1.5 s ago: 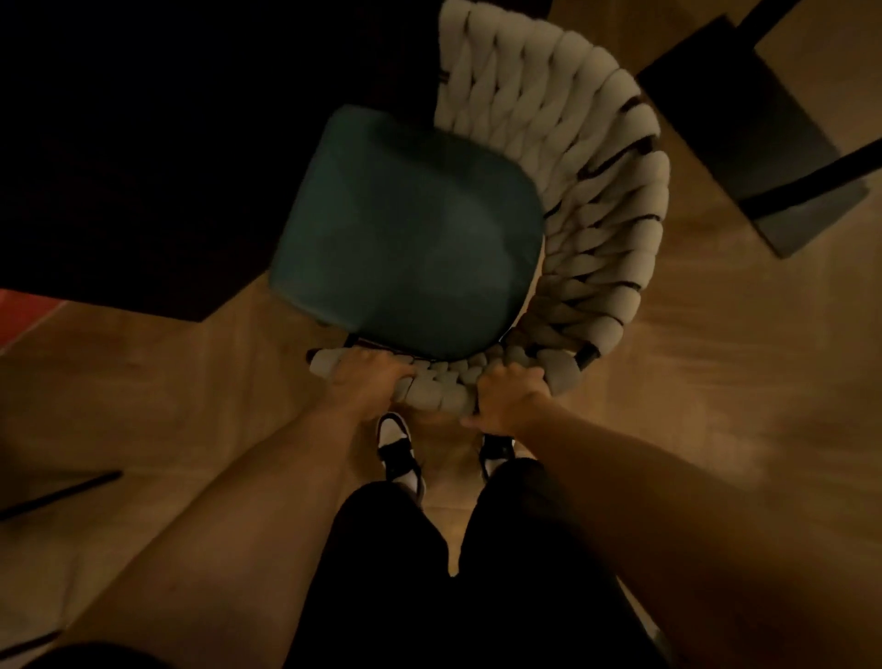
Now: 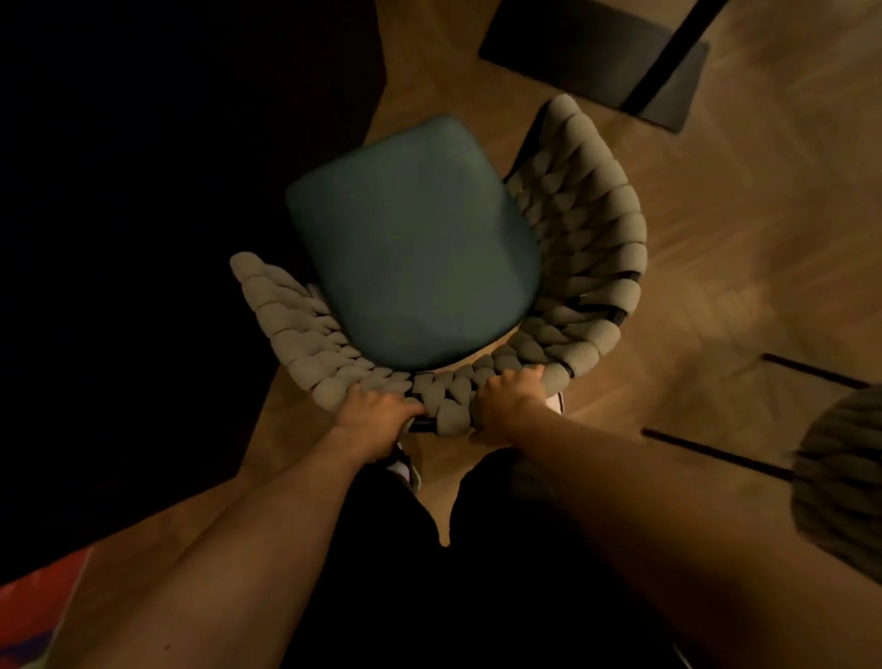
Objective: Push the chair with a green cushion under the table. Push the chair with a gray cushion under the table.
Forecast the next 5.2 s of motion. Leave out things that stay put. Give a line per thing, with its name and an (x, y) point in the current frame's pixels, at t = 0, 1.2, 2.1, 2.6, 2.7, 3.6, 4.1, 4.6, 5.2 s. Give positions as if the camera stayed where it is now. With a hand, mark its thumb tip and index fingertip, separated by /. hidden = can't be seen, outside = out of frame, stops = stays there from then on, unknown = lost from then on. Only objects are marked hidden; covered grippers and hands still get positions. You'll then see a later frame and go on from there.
woven chair with green cushion: (427, 269) (387, 271) (393, 231) (433, 145) (440, 128) (473, 10) (472, 10) outside outside
left hand: (404, 435)/(425, 407) (270, 400)/(303, 359) (298, 327)/(283, 320) (340, 217)/(321, 212) (348, 190)/(330, 187) (393, 30)/(370, 38) (388, 14)/(366, 27) (501, 62)/(493, 73) (678, 148)/(666, 152)
right hand: (471, 434)/(491, 396) (353, 429)/(374, 401) (399, 343)/(409, 355) (439, 228)/(450, 245) (449, 203)/(458, 221) (487, 51)/(491, 59) (486, 37)/(486, 58) (517, 45)/(538, 87) (700, 169)/(709, 195)

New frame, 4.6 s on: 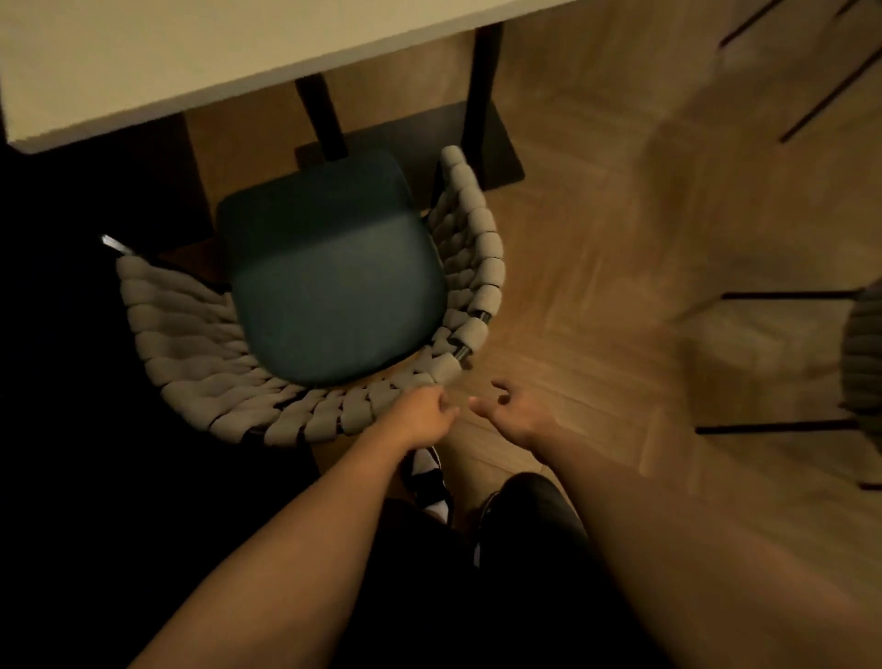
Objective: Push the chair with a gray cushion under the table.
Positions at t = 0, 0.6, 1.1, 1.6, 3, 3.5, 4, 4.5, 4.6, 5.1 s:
woven chair with gray cushion: (864, 361) (864, 361) (864, 361) (864, 361) (849, 404) (789, 388) (692, 394) (650, 416) stops
left hand: (459, 408)/(448, 403) (654, 365)/(637, 358) (829, 344)/(810, 341) outside outside outside (880, 649)/(863, 631) outside outside outside
right hand: (468, 396)/(492, 383) (702, 394)/(709, 384) (880, 393)/(869, 393) outside outside outside outside outside outside outside

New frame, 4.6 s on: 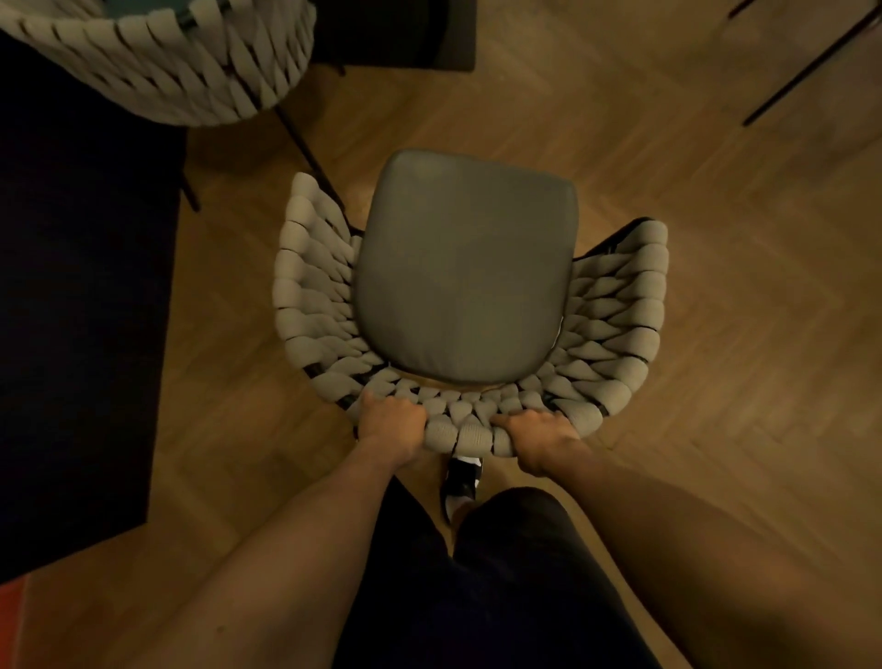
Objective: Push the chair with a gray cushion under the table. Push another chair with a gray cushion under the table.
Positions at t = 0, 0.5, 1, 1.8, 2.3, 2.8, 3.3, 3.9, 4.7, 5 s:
woven chair with gray cushion: (466, 290) (469, 293) (469, 293) (456, 205) (443, 124) (443, 83) (444, 68) (436, 61) (393, 48) (393, 48)
left hand: (407, 435)/(413, 432) (466, 450)/(445, 405) (412, 401)/(410, 405) (417, 272)/(404, 275) (399, 132)/(385, 147) (408, 60)/(397, 79) (404, 16)/(399, 31) outside outside outside
right hand: (525, 448)/(491, 417) (520, 465)/(511, 411) (547, 404)/(542, 413) (532, 266)/(538, 267) (513, 130)/(522, 136) (515, 54)/(516, 69) (511, 18)/(514, 39) (517, 4)/(547, 17) outside/(728, 2) outside

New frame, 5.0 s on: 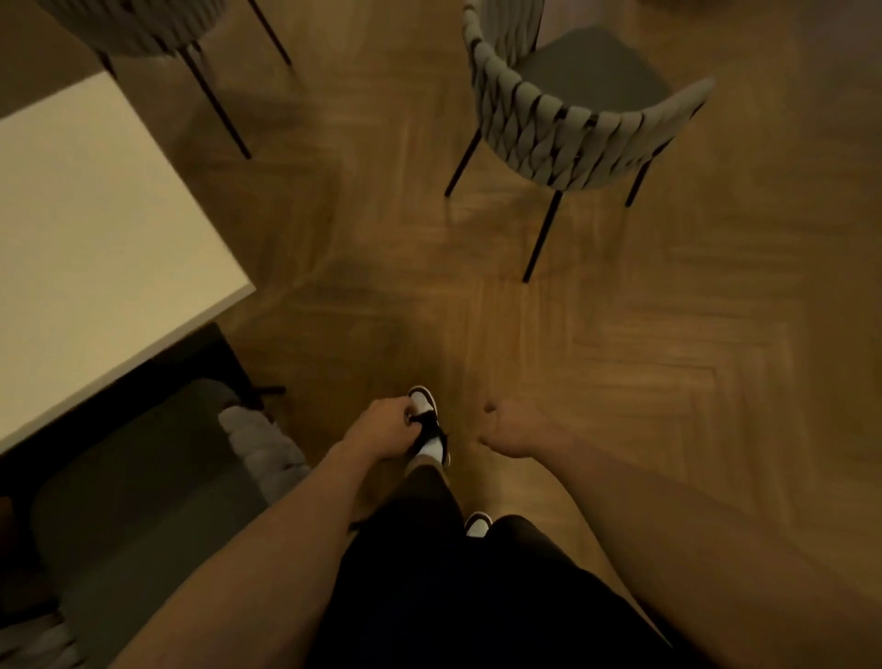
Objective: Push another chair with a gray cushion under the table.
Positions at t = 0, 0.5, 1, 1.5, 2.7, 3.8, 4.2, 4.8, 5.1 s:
woven chair with gray cushion: (582, 94) (582, 94) (582, 94) (567, 109) (541, 99) (495, 122) (500, 130) (514, 116) (517, 107)
left hand: (416, 423)/(416, 411) (431, 215)/(429, 219) (478, 86)/(477, 92) (482, 78)/(501, 73) (545, 103)/(545, 106) (641, 65)/(622, 72) (649, 29)/(630, 40) outside/(633, 26) (648, 9)/(660, 40)
right hand: (478, 434)/(489, 408) (485, 235)/(498, 238) (525, 105)/(536, 114) (529, 115)/(539, 110) (621, 106)/(596, 105) (638, 21)/(617, 40) outside/(600, 15) outside outside

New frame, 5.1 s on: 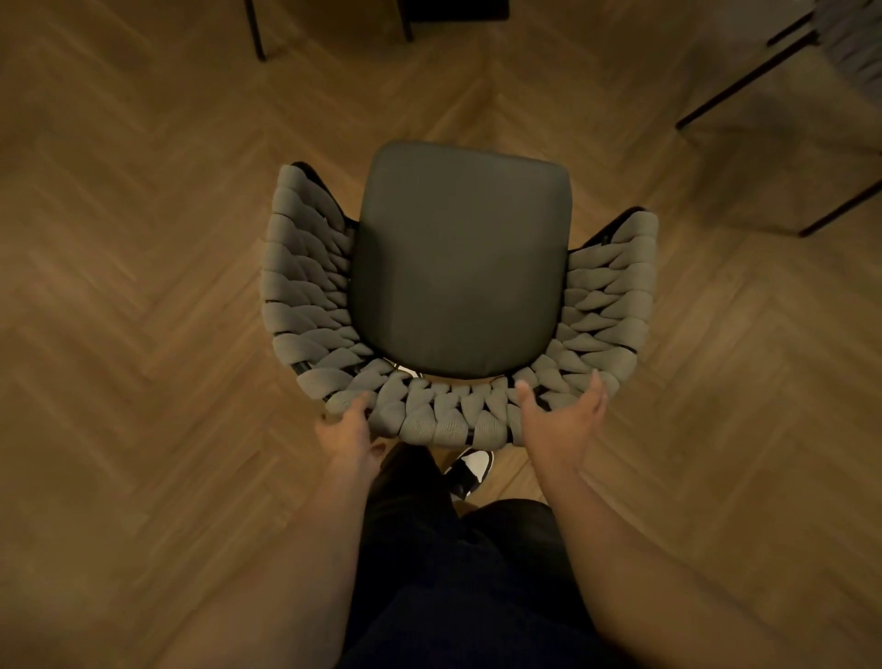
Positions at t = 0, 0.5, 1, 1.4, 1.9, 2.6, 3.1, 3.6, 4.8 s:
woven chair with gray cushion: (459, 283) (459, 279) (463, 213) (470, 142) (468, 64) (478, 22) (474, 24) (480, 17) outside
left hand: (374, 394)/(339, 403) (373, 382)/(356, 388) (386, 277)/(368, 276) (406, 171)/(387, 182) (425, 61)/(416, 81) (443, 5)/(437, 28) outside/(411, 24) outside/(422, 11) outside
right hand: (520, 383)/(592, 373) (527, 397)/(528, 399) (539, 291)/(556, 296) (552, 176)/(568, 188) (566, 54)/(583, 63) outside/(593, 1) outside outside outside

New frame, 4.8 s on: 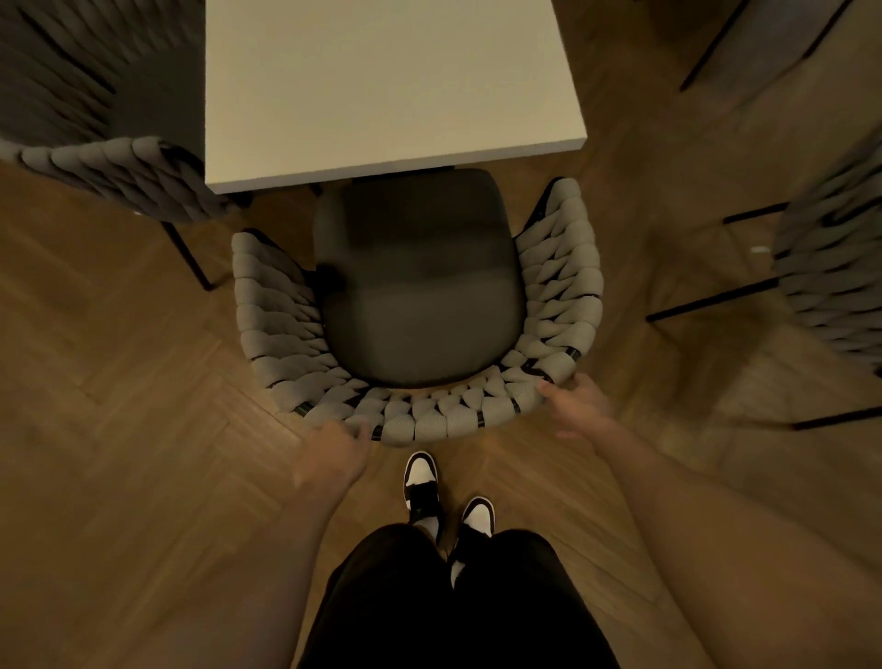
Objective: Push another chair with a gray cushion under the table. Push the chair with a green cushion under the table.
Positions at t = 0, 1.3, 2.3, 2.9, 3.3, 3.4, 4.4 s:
woven chair with green cushion: (834, 259) (834, 259) outside outside outside outside (855, 173)
left hand: (362, 419)/(351, 453) (793, 277)/(775, 282) outside outside outside outside outside
right hand: (536, 378)/(560, 376) (852, 341)/(842, 345) outside (868, 169)/(876, 176) outside outside outside

